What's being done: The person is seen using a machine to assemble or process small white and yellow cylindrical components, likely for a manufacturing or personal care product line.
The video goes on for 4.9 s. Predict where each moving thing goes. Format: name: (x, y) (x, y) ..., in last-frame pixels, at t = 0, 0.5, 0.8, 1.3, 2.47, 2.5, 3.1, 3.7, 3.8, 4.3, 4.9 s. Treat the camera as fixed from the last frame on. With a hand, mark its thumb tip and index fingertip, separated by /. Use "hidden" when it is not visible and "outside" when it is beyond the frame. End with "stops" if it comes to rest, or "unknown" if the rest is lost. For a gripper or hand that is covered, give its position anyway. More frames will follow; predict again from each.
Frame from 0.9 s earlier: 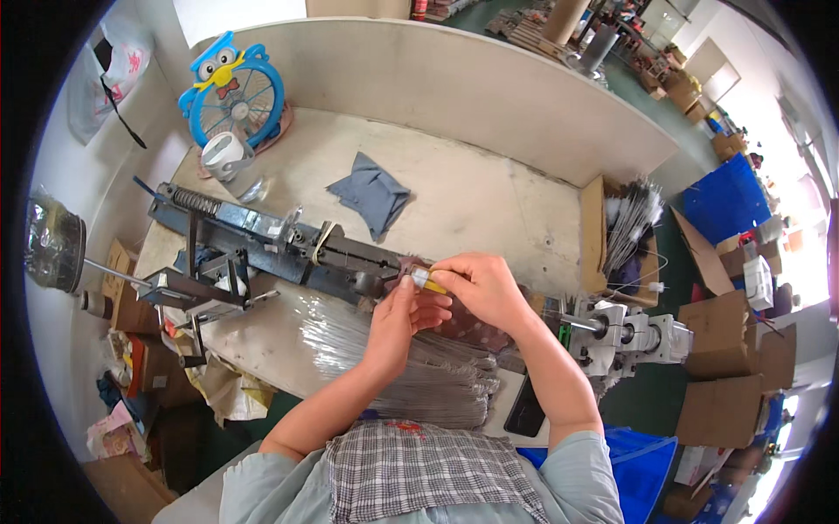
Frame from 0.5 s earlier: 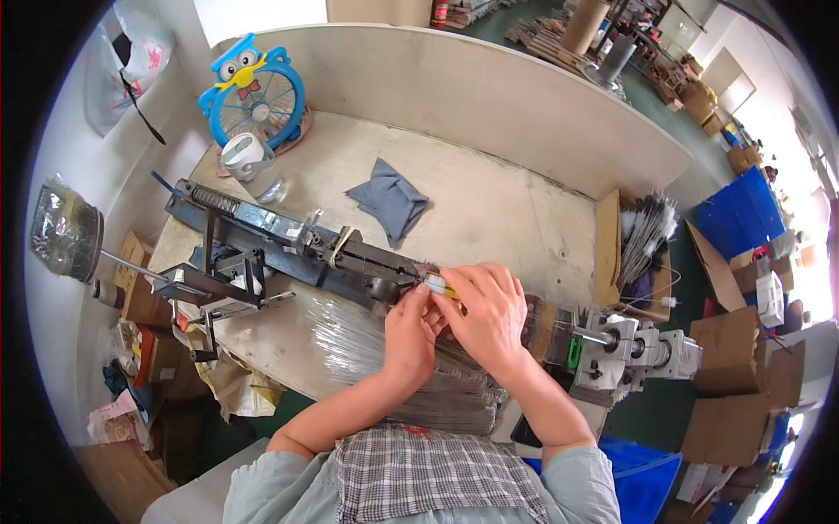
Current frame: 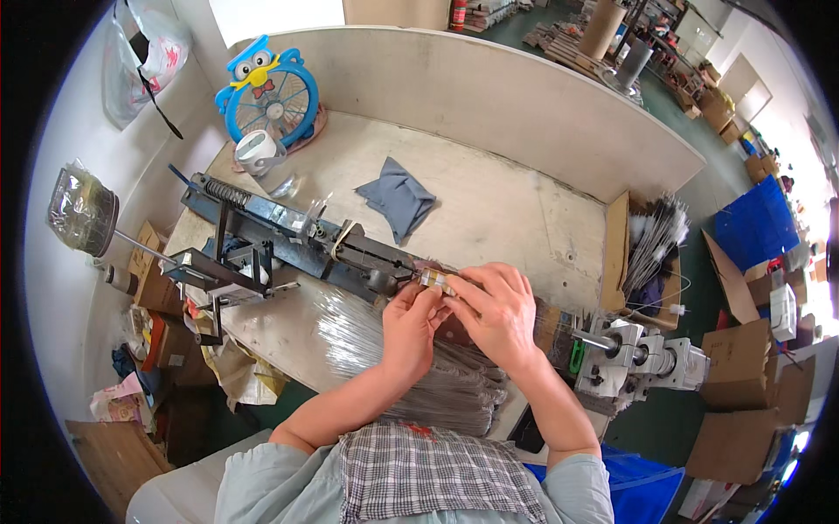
white bristle brush head: (434, 280) (427, 282) (431, 281) (430, 282) (419, 280) (419, 281) (429, 281) (435, 283) (434, 287) (452, 288) (452, 288)
white-wrapped machine lever: hidden hidden hidden hidden hidden hidden hidden hidden hidden (402, 313) (419, 324)
left hand: (432, 289)/(434, 286) (428, 288)/(434, 285) (433, 290)/(436, 286) (423, 286)/(430, 282) (408, 283)/(429, 279) (408, 282)/(429, 279) (432, 287)/(432, 287) (420, 281)/(433, 285) (390, 279)/(427, 284) (389, 312)/(396, 296) (209, 320)/(222, 323)
right hand: (459, 301)/(456, 281) (451, 299)/(449, 281) (458, 302)/(457, 282) (452, 299)/(451, 279) (436, 295)/(434, 275) (436, 295)/(434, 275) (455, 299)/(453, 282) (469, 305)/(475, 287) (468, 307)/(470, 300) (491, 328)/(491, 314) (499, 366)/(500, 363)

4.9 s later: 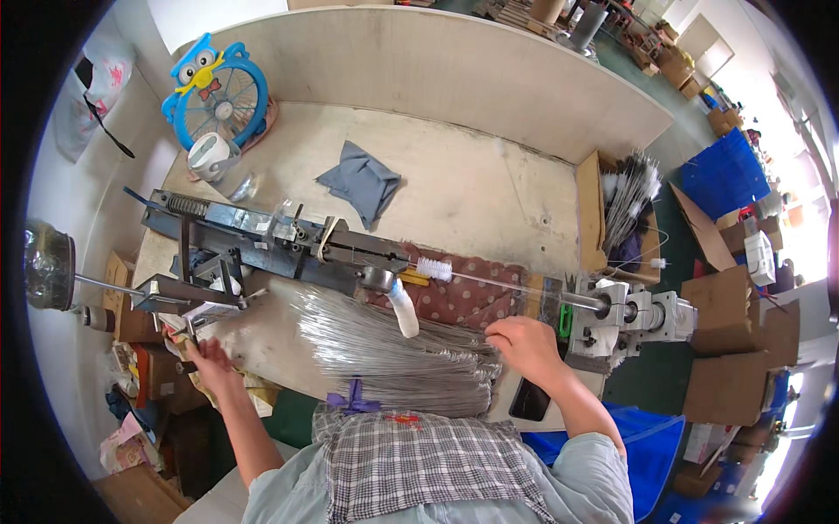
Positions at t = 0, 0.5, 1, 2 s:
white-wrapped machine lever: (402, 308) (412, 314) (324, 288) (324, 288)
thin metal wire: hidden hidden (587, 257) (427, 263)
left hand: (188, 340)/(202, 341) (419, 303)/(425, 305) (339, 300)/(376, 325) (429, 323)/(434, 310)
right hand: (490, 340)/(490, 336) (499, 348)/(492, 336) (629, 299)/(625, 282) (457, 277)/(455, 269)

